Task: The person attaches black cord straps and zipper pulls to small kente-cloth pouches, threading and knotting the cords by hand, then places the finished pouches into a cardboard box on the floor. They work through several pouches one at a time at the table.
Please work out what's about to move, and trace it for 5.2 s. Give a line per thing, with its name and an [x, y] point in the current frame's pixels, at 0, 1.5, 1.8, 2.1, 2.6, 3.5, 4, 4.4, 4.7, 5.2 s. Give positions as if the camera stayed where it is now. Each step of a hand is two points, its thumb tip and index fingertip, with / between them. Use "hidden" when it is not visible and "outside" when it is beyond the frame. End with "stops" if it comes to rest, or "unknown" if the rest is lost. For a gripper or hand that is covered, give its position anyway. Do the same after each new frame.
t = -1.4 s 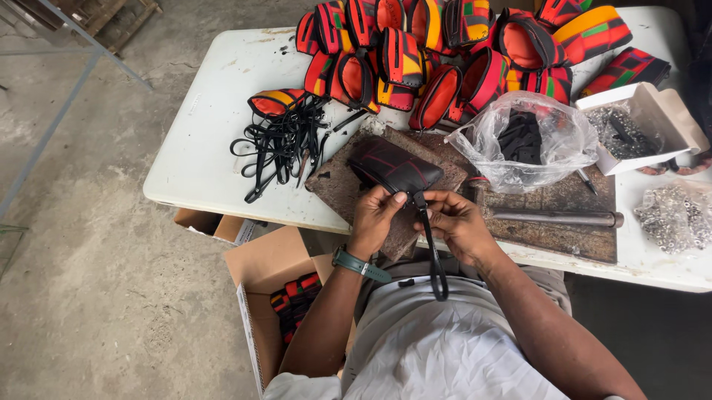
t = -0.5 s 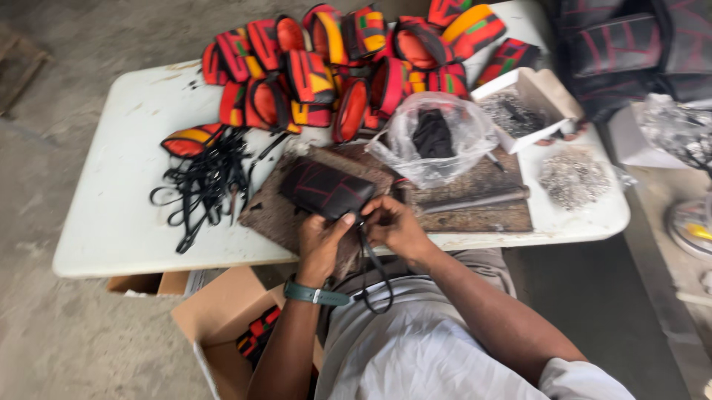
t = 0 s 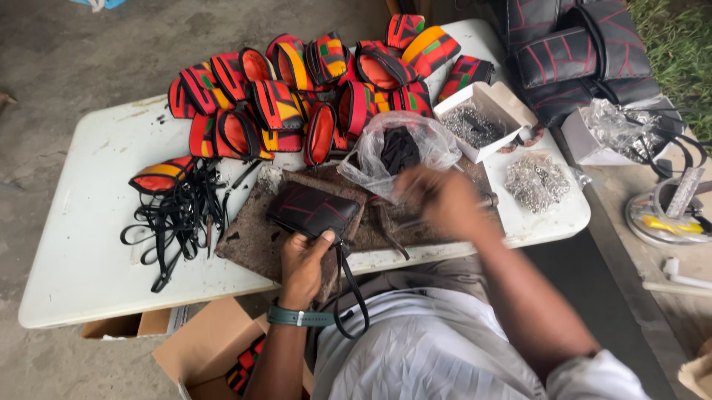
black pouch with red stitching and wrist strap: [315, 211] [346, 173] [355, 167] [355, 178] [355, 177] [361, 166] [368, 165] [355, 165] [352, 167] [343, 180]
left hand: [330, 233]/[329, 223] [353, 183]/[356, 171] [367, 194]/[369, 181] [367, 195]/[370, 184] [366, 199]/[368, 189] [378, 199]/[379, 185] [385, 202]/[386, 185] [387, 205]/[393, 193] [392, 207]/[393, 195] [395, 226]/[392, 221]
right hand: [428, 197]/[406, 190] [470, 118]/[466, 116] [399, 218]/[396, 218] [395, 220]/[397, 223] [395, 214]/[395, 214] [409, 188]/[406, 185] [399, 212]/[402, 194] [402, 208]/[417, 180] [404, 212]/[416, 185] [401, 225]/[395, 192]

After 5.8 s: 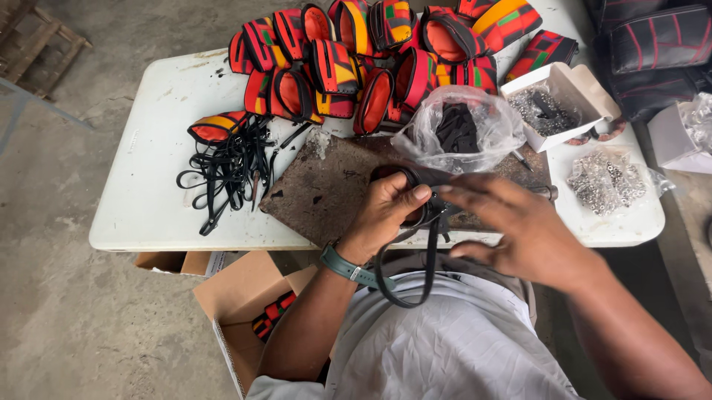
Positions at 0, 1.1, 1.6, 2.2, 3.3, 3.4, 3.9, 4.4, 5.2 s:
black pouch with red stitching and wrist strap: [421, 189] [405, 192] [391, 194] [407, 182] [430, 181] [428, 183] [421, 167] [425, 157] [457, 197]
left hand: [425, 190]/[431, 193] [408, 183]/[403, 188] [376, 191]/[375, 191] [390, 174]/[387, 180] [418, 171]/[417, 177] [415, 172]/[414, 173] [415, 179]/[415, 175] [422, 188]/[416, 186] [420, 182]/[425, 179]
right hand: [454, 255]/[444, 192] [414, 195]/[422, 167] [541, 100]/[552, 113] [550, 108]/[551, 111] [547, 102]/[548, 95] [548, 97]/[552, 83] [434, 192]/[448, 170] [436, 188]/[467, 166] [481, 203]/[493, 132]

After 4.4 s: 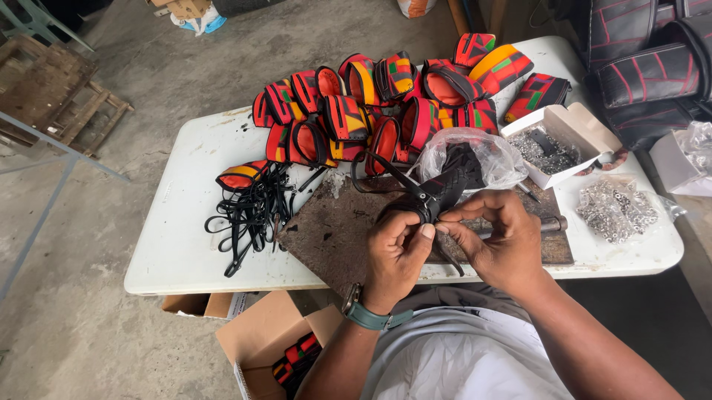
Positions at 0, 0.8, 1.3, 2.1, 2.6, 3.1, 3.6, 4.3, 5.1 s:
black pouch with red stitching and wrist strap: [432, 198] [466, 234] [447, 246] [412, 335] [406, 350] [403, 345] [403, 333] [406, 331] [398, 326]
square brown board: [340, 230] [340, 230] [340, 230] [340, 230] [329, 236] [307, 232] stops
thin pointed awl: hidden hidden hidden [270, 236] [270, 236] [271, 234] [258, 238] [311, 302] hidden
left hand: [431, 227]/[425, 225] [429, 221]/[434, 218] [431, 240]/[427, 252] [425, 298]/[428, 299] [375, 286]/[366, 268] [275, 248]/[269, 242] [265, 242]/[263, 237] [328, 302]/[335, 305] [354, 301]/[359, 304]
right hand: [445, 226]/[472, 205] [489, 239]/[494, 171] [470, 248]/[472, 195] [451, 350]/[448, 323] [447, 370]/[446, 339] [442, 363]/[442, 336] [436, 350]/[434, 326] [439, 350]/[437, 328] [430, 345]/[428, 323]

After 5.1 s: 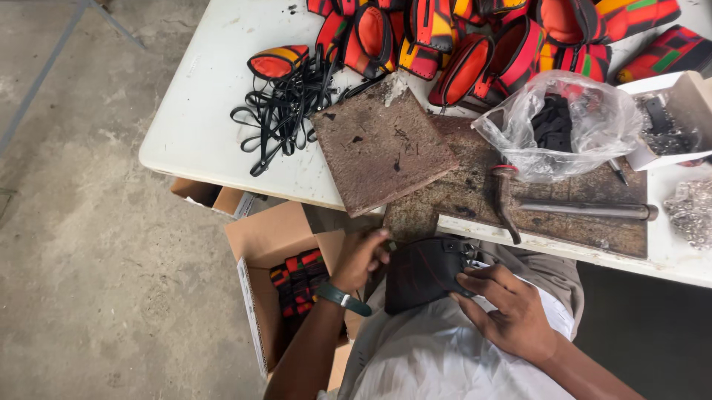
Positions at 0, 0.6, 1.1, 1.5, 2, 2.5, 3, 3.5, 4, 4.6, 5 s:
black pouch with red stitching and wrist strap: [429, 273] [414, 254] [410, 256] [415, 255] [405, 252] [405, 252] [445, 247] [406, 252] [407, 254] [423, 259] [425, 260]
short steel punch: hidden hidden hidden hidden hidden hidden hidden [440, 109] [399, 190] [415, 230] [424, 238]
thin pointed awl: hidden hidden [428, 159] [367, 143] [306, 127] [305, 137] [304, 146] stops
left hand: [378, 235]/[381, 239] [408, 203]/[409, 199] [437, 157]/[423, 140] [466, 146]/[458, 133] [310, 136]/[307, 135] [345, 115]/[333, 111] [471, 105]/[473, 106] [450, 126]/[443, 129] [408, 200]/[404, 192] [424, 239]/[421, 230] [424, 243]/[429, 232]
right hand: [458, 300]/[464, 279] [437, 280]/[435, 263] [438, 279]/[433, 263] [433, 281]/[428, 266] [434, 275]/[431, 260] [436, 275]/[433, 260] [439, 278]/[434, 262] [437, 275]/[436, 259] [441, 276]/[437, 260] [436, 278]/[433, 263] [544, 216]/[559, 197]

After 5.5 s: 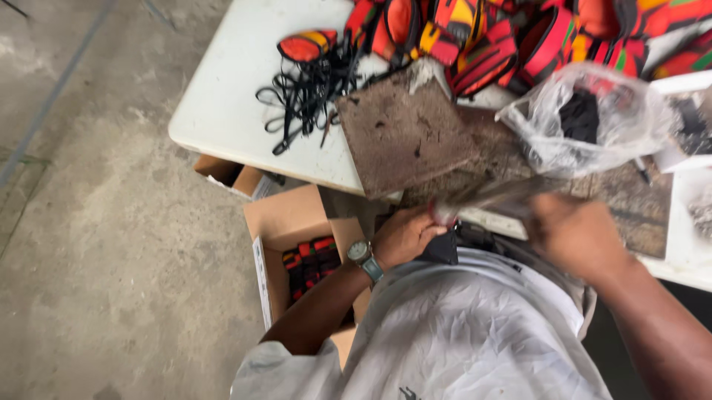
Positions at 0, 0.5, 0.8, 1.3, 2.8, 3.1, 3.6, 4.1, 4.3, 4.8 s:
black pouch with red stitching and wrist strap: [438, 247] [439, 243] [440, 246] [441, 245] [437, 246] [436, 244] [411, 238] [436, 228] stops
metal claw hammer: [512, 202] [556, 207] [585, 210] [579, 199] stops
short steel punch: [436, 218] [444, 214] [441, 221] [438, 221] [427, 215] [426, 213] [330, 217] [429, 207] [426, 207] [436, 211]
left hand: [442, 229]/[442, 221] [445, 225]/[446, 214] [442, 227]/[443, 216] [444, 229]/[444, 218] [436, 223]/[437, 215] [431, 220]/[433, 212] [340, 217]/[342, 215] [445, 216]/[438, 208] [439, 215]/[434, 207] [443, 224]/[444, 215]

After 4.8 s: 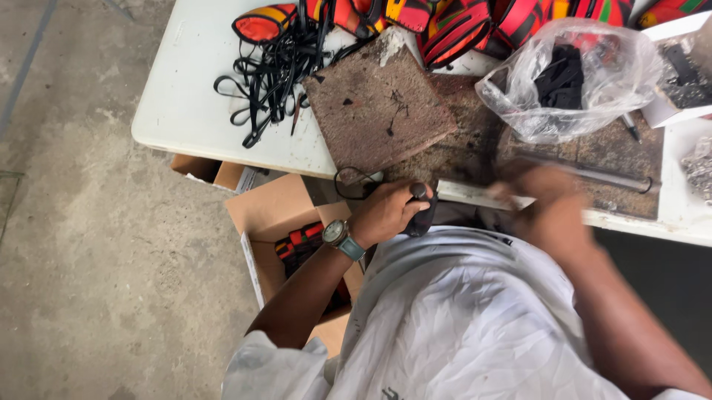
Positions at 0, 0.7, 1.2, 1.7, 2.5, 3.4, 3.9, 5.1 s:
black pouch with red stitching and wrist strap: [418, 213] [417, 216] [418, 217] [416, 216] [453, 233] [487, 128] [482, 135] [436, 147]
metal claw hammer: [573, 171] [508, 183] [489, 182] [563, 180] [571, 169] stops
short steel punch: [418, 192] hidden hidden [403, 187] [451, 119] hidden hidden hidden
left hand: [426, 205]/[427, 195] [423, 202]/[425, 191] [425, 201]/[428, 193] [415, 194]/[411, 187] [458, 138]/[442, 132] [417, 135]/[429, 102] [440, 159]/[429, 95] [389, 161]/[380, 141]
right hand: [490, 202]/[493, 193] [499, 191]/[498, 181] [508, 185]/[507, 172] [534, 191]/[520, 163] [495, 256]/[488, 236] [548, 194]/[623, 78] [618, 107]/[551, 94] outside

